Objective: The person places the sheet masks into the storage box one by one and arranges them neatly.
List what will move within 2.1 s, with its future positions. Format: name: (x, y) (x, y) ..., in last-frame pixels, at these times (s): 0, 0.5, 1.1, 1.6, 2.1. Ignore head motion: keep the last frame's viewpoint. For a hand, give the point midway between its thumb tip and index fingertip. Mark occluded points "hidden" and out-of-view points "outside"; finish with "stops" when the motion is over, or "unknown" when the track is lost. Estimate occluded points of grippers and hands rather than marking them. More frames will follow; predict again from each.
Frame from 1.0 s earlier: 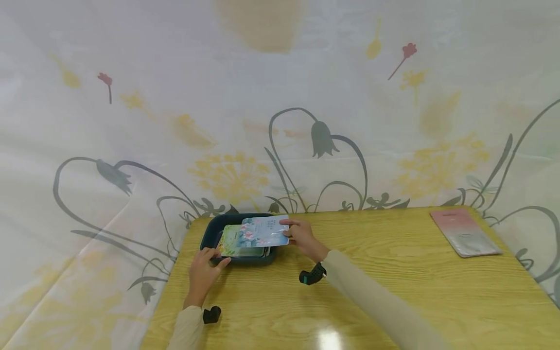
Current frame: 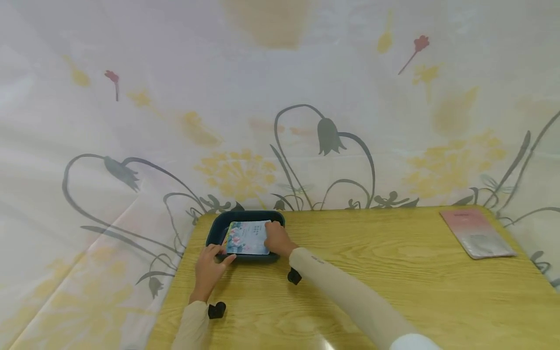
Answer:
right hand: (270, 236) (275, 234) (307, 239) (333, 237) (362, 233)

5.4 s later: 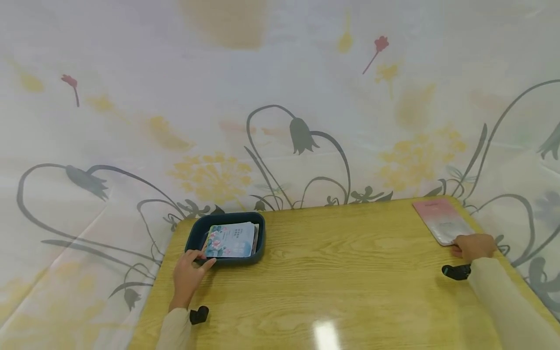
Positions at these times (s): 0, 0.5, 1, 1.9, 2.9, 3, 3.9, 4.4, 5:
pink and silver sheet mask packet: (444, 222) (435, 225) (421, 224) (397, 223) (351, 216) (345, 216) (307, 213) (282, 215) (251, 222)

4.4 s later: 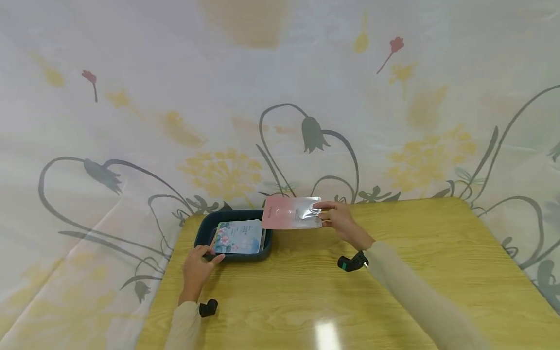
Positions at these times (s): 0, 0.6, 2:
pink and silver sheet mask packet: (291, 213) (261, 219) (235, 237)
right hand: (319, 210) (288, 215) (261, 234)

